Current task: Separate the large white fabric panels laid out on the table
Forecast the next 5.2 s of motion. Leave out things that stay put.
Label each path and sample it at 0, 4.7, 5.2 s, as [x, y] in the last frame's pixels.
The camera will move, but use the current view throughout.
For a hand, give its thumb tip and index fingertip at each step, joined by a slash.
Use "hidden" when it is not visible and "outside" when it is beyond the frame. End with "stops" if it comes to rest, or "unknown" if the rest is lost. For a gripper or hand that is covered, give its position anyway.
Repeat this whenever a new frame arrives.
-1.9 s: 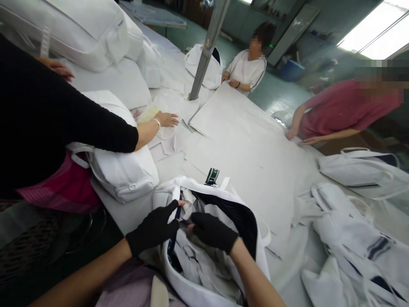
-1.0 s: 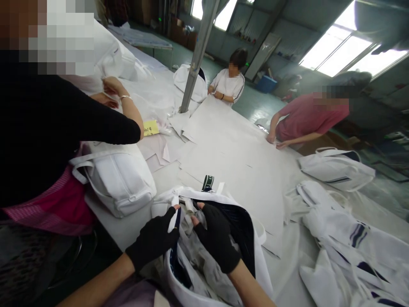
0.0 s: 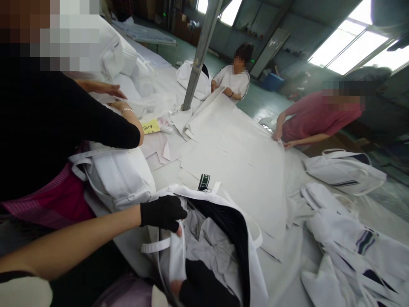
white bag with dark lining: [208, 247] [291, 268] [291, 268]
left hand: [183, 231]/[178, 220] [185, 239]/[182, 232] [187, 180]/[178, 176]

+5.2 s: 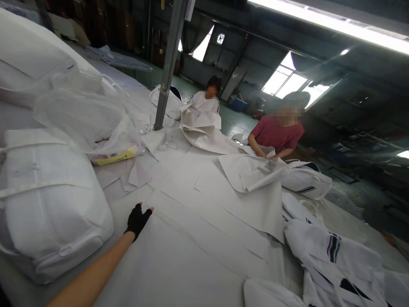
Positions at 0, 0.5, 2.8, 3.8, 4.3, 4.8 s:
bunch of large white panels: [198, 235] [198, 235] [223, 196] [214, 192] [218, 191] [223, 194]
left hand: [152, 208]/[141, 204] [161, 201]/[156, 196] unknown

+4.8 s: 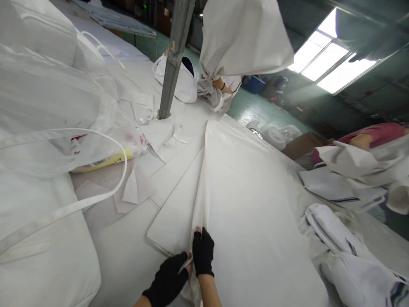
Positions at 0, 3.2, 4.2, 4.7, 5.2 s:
bunch of large white panels: [256, 222] [233, 241] [245, 254] [252, 261] outside
large white panel: [174, 217] outside outside outside hidden
left hand: [183, 260]/[185, 249] [149, 282]/[139, 262] outside outside unknown

